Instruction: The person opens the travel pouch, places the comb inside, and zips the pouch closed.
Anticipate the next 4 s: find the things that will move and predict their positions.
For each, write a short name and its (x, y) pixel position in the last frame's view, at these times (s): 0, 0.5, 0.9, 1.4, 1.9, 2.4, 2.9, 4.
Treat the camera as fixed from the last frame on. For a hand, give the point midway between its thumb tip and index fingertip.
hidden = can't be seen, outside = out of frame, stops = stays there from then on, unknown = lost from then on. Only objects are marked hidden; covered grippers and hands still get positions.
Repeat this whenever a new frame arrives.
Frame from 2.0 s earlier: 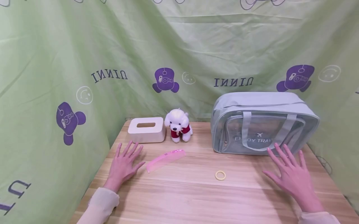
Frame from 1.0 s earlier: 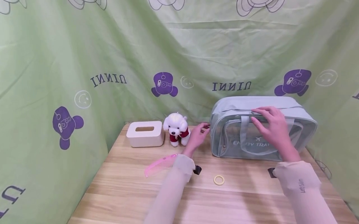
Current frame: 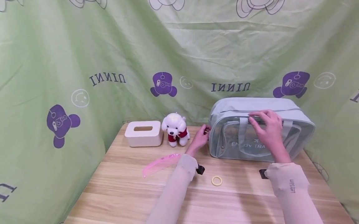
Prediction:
pale green travel pouch: (259, 128) (258, 128) (258, 128) (259, 129) (257, 132) (253, 134) stops
left hand: (212, 131) (211, 129) (211, 128) (209, 123) (211, 115) (217, 113) (221, 111) (222, 113)
right hand: (251, 117) (251, 117) (251, 117) (252, 118) (250, 121) (243, 124) stops

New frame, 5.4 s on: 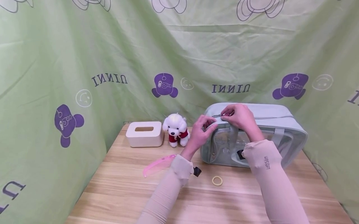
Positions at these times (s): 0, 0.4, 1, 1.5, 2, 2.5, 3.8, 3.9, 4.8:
right hand: (222, 116) (223, 116) (224, 118) (224, 117) (225, 115) (227, 114) (259, 112) (262, 112) (283, 111)

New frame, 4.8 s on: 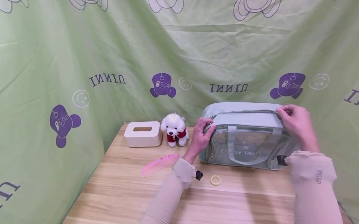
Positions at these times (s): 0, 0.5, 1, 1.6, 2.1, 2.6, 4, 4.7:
left hand: (215, 125) (215, 124) (215, 124) (215, 124) (215, 124) (215, 124) (210, 124) (172, 145)
right hand: (280, 110) (288, 110) (293, 111) (299, 115) (298, 115) (296, 117) (279, 107) (244, 113)

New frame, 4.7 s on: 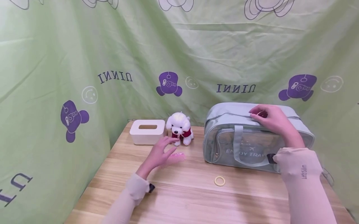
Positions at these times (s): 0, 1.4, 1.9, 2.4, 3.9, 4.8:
pink comb: (170, 161) (167, 160) (167, 160) (167, 161) (171, 152) (189, 128)
left hand: (177, 144) (161, 163) (161, 164) (160, 166) (161, 156) (180, 132)

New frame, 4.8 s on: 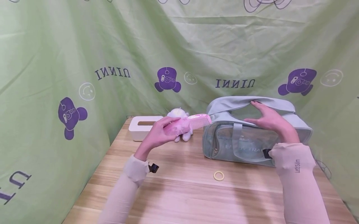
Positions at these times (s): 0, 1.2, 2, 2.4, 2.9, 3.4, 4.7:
pink comb: (188, 124) (212, 111) (217, 108) (218, 109) (222, 112) (225, 114) (220, 111)
left hand: (179, 128) (202, 115) (208, 110) (209, 108) (214, 108) (219, 109) (224, 111)

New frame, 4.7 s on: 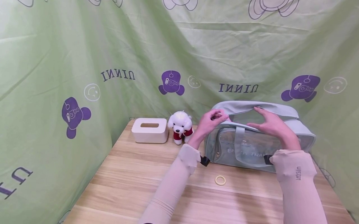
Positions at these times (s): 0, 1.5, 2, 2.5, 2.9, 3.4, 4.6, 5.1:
left hand: (227, 115) (222, 124) stops

